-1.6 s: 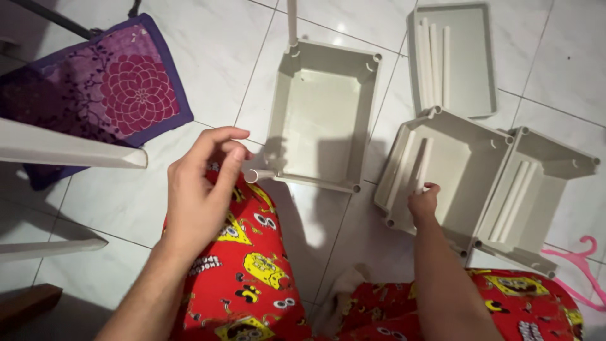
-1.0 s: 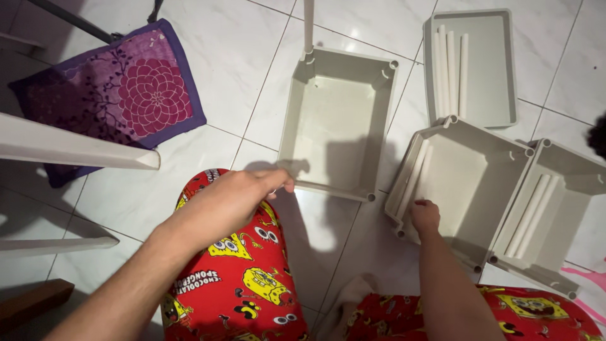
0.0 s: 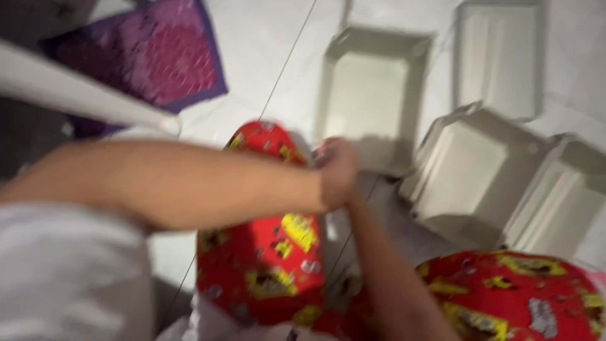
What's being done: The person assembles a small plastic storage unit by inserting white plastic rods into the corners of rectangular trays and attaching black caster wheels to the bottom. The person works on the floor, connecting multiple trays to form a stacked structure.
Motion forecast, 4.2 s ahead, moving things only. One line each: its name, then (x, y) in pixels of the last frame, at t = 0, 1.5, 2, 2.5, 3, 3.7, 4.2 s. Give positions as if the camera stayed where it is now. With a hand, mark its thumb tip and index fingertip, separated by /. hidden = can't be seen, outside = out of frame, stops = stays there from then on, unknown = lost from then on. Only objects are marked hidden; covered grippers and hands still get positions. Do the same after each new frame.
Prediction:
beige plastic base bin: (372, 101) (391, 102) (393, 101) (390, 103) (387, 96) (387, 96) (361, 106)
white plastic rod: (320, 154) (348, 146) (351, 133) (419, 51) outside outside outside
white plastic rod: (347, 13) (347, 13) (347, 13) (347, 13) (347, 13) outside outside
left hand: (320, 161)/(322, 144) (333, 152)/(334, 152) (363, 133)/(366, 136) (371, 58)/(378, 53) outside outside outside
right hand: (335, 158)/(331, 154) (337, 153)/(342, 146) (333, 154)/(339, 143) (330, 158)/(337, 151) (369, 102)/(370, 93) outside outside

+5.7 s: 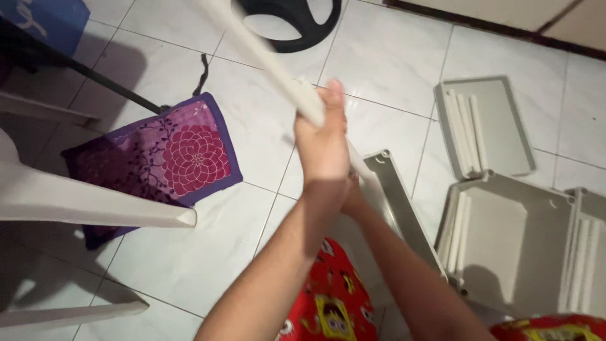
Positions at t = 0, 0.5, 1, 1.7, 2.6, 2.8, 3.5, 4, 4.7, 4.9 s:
beige plastic base bin: (381, 225) (354, 222) (354, 222) (354, 222) (354, 222) (354, 222) (354, 222) (354, 222) (364, 218) (378, 202)
white plastic rod: (260, 55) (538, 148) (555, 273) (511, 262) (495, 234) (486, 233) (521, 225) (513, 229) stops
white plastic rod: (348, 152) (492, 288) (545, 241) (502, 235) (505, 216) (497, 220) stops
left hand: (336, 87)/(339, 109) (476, 165)/(457, 178) (417, 281)/(407, 228) (413, 277)/(407, 244) (420, 297)/(411, 274) (419, 299)/(411, 275) (417, 302)/(409, 277) (412, 299)/(405, 274) (385, 190)/(377, 181) (378, 172)/(375, 171)
right hand: (316, 184)/(323, 158) (465, 192)/(429, 174) (496, 226)/(499, 217) (479, 245)/(479, 247) (485, 227)/(481, 228) (475, 224)/(483, 221) (493, 250)/(503, 253) (488, 222)/(487, 218) (376, 306)/(365, 297) (391, 279)/(383, 274)

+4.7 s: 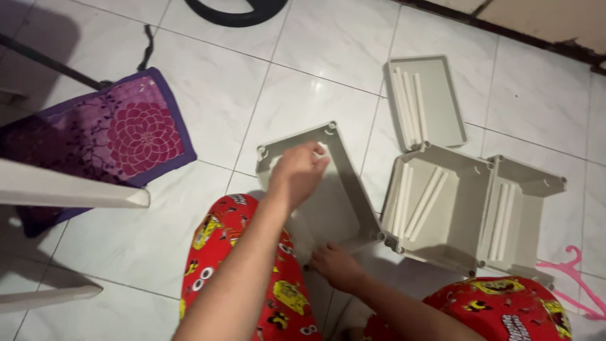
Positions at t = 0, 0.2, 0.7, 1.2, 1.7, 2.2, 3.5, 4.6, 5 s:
beige plastic base bin: (322, 196) (332, 178) (345, 133) (371, 158) (361, 165) (359, 166) (399, 140) (369, 130) (388, 128)
black caster wheel with plastic leg: hidden (317, 251) (317, 251) (348, 143) (347, 149) (344, 153) (329, 196) (329, 208) (297, 209)
black caster wheel with plastic leg: (391, 243) (391, 243) (391, 243) (391, 243) (391, 243) (391, 243) (391, 243) (345, 188) (319, 207)
left hand: (326, 157)/(320, 151) (318, 139)/(317, 140) (296, 124)/(295, 117) (350, 163)/(339, 124) (364, 160)/(342, 148) (363, 152)/(341, 146) (336, 201)/(357, 189) (352, 207)/(334, 174) (338, 200)/(331, 205)
right hand: (328, 271)/(318, 264) (338, 243)/(331, 239) (388, 137)/(387, 134) (401, 131)/(399, 131) (382, 141)/(383, 153) (381, 144)/(389, 162) (438, 117)/(447, 101) (403, 148)/(398, 161) (426, 143)/(420, 154)

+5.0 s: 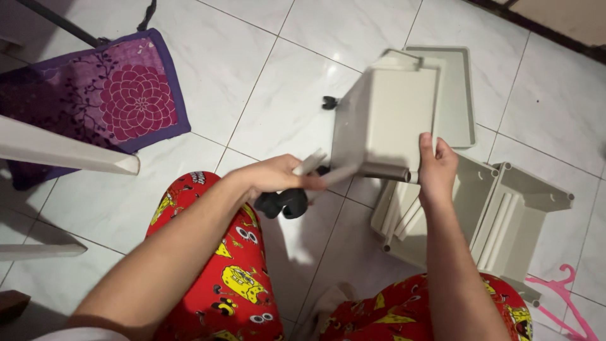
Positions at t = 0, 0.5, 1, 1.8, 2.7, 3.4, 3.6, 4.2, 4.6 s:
beige plastic base bin: (390, 118) (379, 101) (379, 101) (379, 101) (379, 101) (379, 101) (380, 107) (368, 111) (358, 96)
black caster wheel with plastic leg: (282, 191) (357, 175) (352, 147) (356, 235) (395, 203) (392, 214) stops
black caster wheel with plastic leg: (308, 192) (384, 154) (388, 145) (499, 181) (405, 218) (403, 215) (400, 228) stops
black caster wheel with plastic leg: (324, 171) (324, 171) (324, 171) (324, 171) (324, 171) (325, 177) (325, 181) (315, 184) (314, 176)
left hand: (322, 186)/(316, 191) (375, 139)/(380, 150) (365, 112)/(381, 134) (371, 219)/(365, 221) (397, 200)/(400, 195) (329, 186)/(318, 167) (329, 183)/(325, 175) (316, 193)/(308, 176) (324, 189)/(305, 177)
right hand: (427, 138)/(419, 150) (415, 142)/(424, 135) (410, 162)/(391, 141) (504, 173)/(499, 174) (398, 217)/(410, 212) (398, 199)/(417, 200) (417, 168)/(424, 159) (385, 148)/(402, 137) (352, 186)/(359, 194)

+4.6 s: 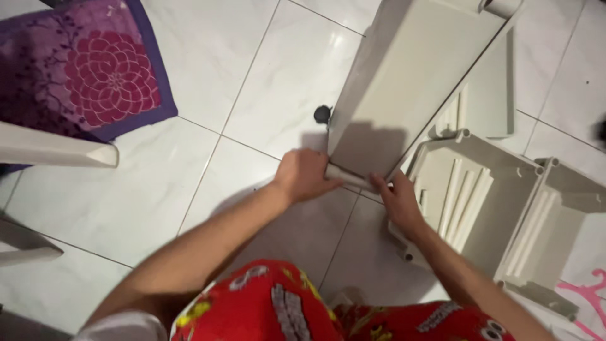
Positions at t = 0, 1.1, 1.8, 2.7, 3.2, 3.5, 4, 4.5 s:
beige plastic base bin: (412, 81) (390, 63) (366, 67) (371, 78) (374, 108) (383, 104) (338, 79) (330, 82)
black caster wheel with plastic leg: (331, 171) (353, 150) (359, 157) (299, 190) (306, 203) (320, 192) (352, 188) (333, 182)
black caster wheel with plastic leg: (323, 115) (323, 115) (323, 115) (323, 115) (323, 115) (309, 141) (321, 134) (316, 140)
left hand: (343, 187)/(319, 170) (358, 152)/(344, 130) (347, 153)/(342, 146) (300, 193)/(303, 184) (302, 180)/(317, 177) (317, 165)/(325, 158) (341, 169)/(338, 157) (345, 179)/(330, 150)
right hand: (372, 181)/(377, 188) (402, 130)/(391, 147) (403, 131)/(390, 145) (418, 129)/(409, 146) (457, 93)/(453, 105) (508, 78)/(471, 88) (392, 133)/(395, 147) (385, 127)/(389, 144)

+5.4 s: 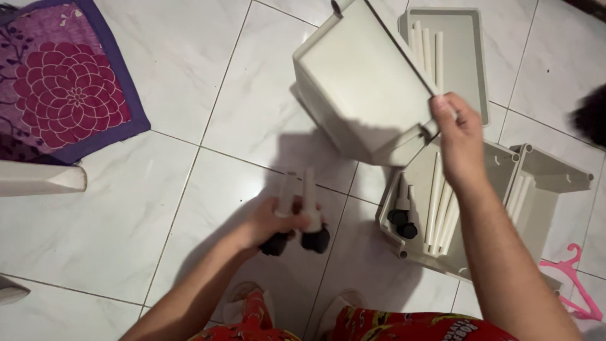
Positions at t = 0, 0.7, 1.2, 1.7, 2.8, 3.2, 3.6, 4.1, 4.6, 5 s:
beige plastic base bin: (365, 81) (387, 74) stops
black caster wheel with plastic leg: (280, 223) (328, 246) (311, 258) (309, 258) (512, 205) (489, 209) (492, 208) (471, 197) (456, 245) (441, 225)
black caster wheel with plastic leg: (312, 220) (344, 235) (422, 212) (404, 206) hidden hidden hidden hidden hidden hidden
left hand: (310, 220)/(315, 211) (355, 242)/(349, 224) (318, 258)/(320, 245) (320, 258)/(318, 237) (531, 260)/(593, 197) (503, 236)/(518, 184) (548, 218)/(533, 196) (515, 189)/(477, 189) (447, 267)/(497, 232) (486, 239)/(468, 204)
right hand: (439, 99)/(432, 118) (356, 244)/(345, 227) (414, 211)/(426, 210) (400, 210)/(413, 208) (473, 226)/(493, 174) (444, 242)/(459, 195) (454, 212)/(455, 170) (446, 208)/(440, 193) (428, 256)/(414, 226) (415, 257)/(407, 240)

